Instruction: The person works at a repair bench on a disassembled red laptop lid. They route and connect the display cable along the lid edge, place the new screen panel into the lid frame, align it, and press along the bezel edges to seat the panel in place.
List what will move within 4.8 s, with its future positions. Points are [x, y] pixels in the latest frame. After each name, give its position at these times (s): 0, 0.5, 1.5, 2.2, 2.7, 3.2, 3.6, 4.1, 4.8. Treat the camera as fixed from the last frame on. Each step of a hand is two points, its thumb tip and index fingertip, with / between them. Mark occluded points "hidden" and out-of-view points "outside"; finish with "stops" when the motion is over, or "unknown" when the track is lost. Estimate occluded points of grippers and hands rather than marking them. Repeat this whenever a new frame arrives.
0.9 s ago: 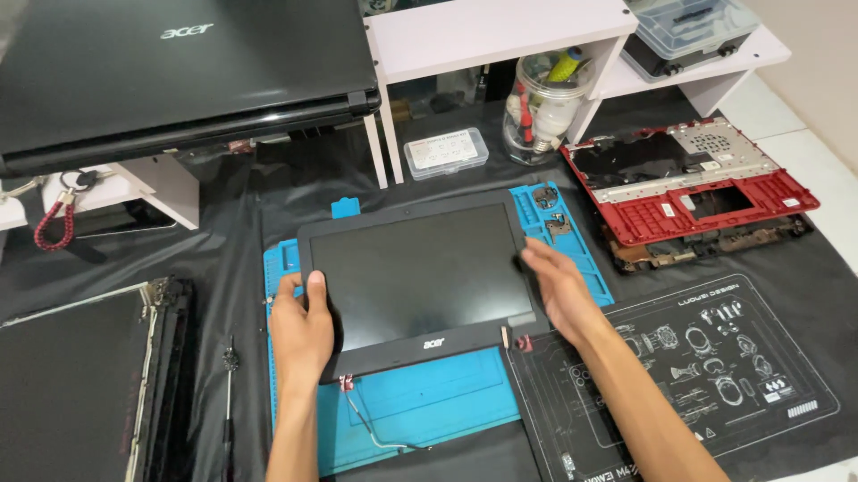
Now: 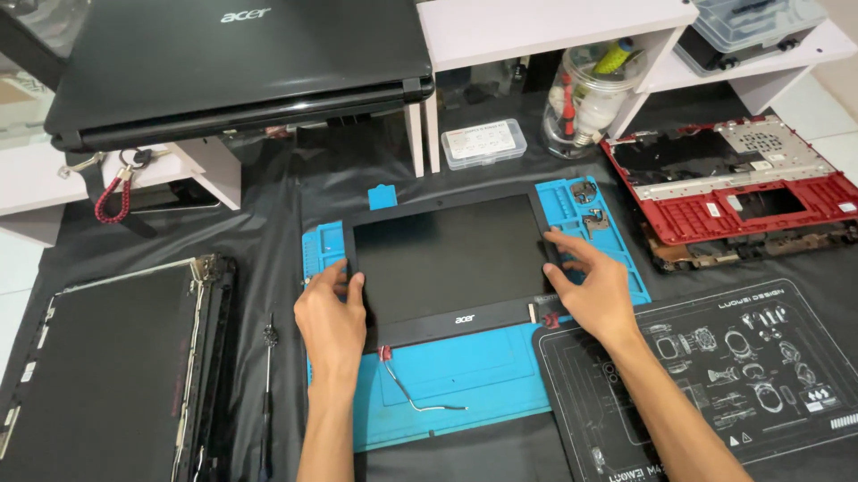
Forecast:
thin black and white cable: [409, 398] [409, 398] [399, 384] [409, 353] [414, 345] [418, 348] [413, 352] [409, 352] [433, 332]
left hand: [356, 275]/[343, 262] [351, 279]/[340, 271] [368, 357]/[372, 347] [381, 355]/[376, 346] [391, 361]/[378, 350] [389, 363]/[376, 354] [386, 364]/[373, 353] [390, 367]/[375, 351] [376, 355]/[370, 328]
right hand: [547, 267]/[548, 230] [541, 272]/[542, 243] [417, 403]/[425, 391] [451, 383]/[442, 370] [452, 375]/[443, 363] [447, 376]/[446, 362] [464, 379]/[449, 366] [446, 375]/[445, 362] [453, 343]/[449, 309]

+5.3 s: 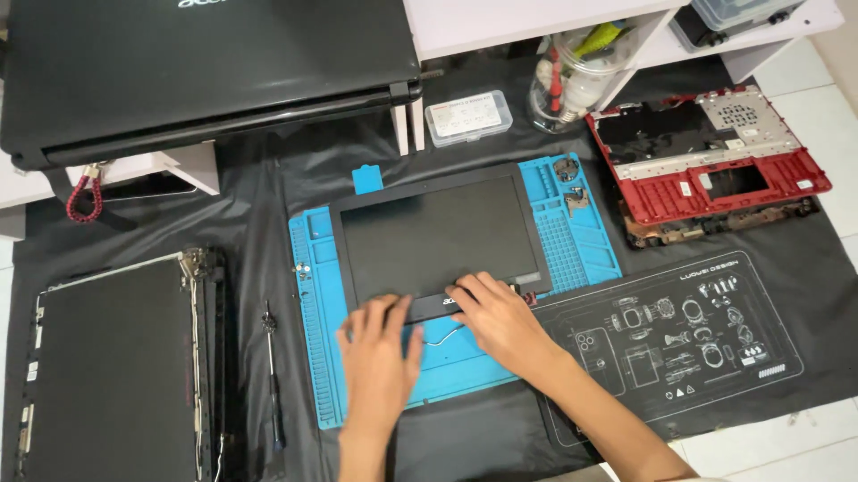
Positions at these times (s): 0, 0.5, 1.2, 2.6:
left hand: [418, 331]/[405, 300] [439, 322]/[426, 293] [440, 323]/[431, 288] [445, 322]/[435, 295]
right hand: [457, 320]/[452, 292] [456, 316]/[449, 288] [459, 322]/[448, 277] [545, 272]/[548, 263]

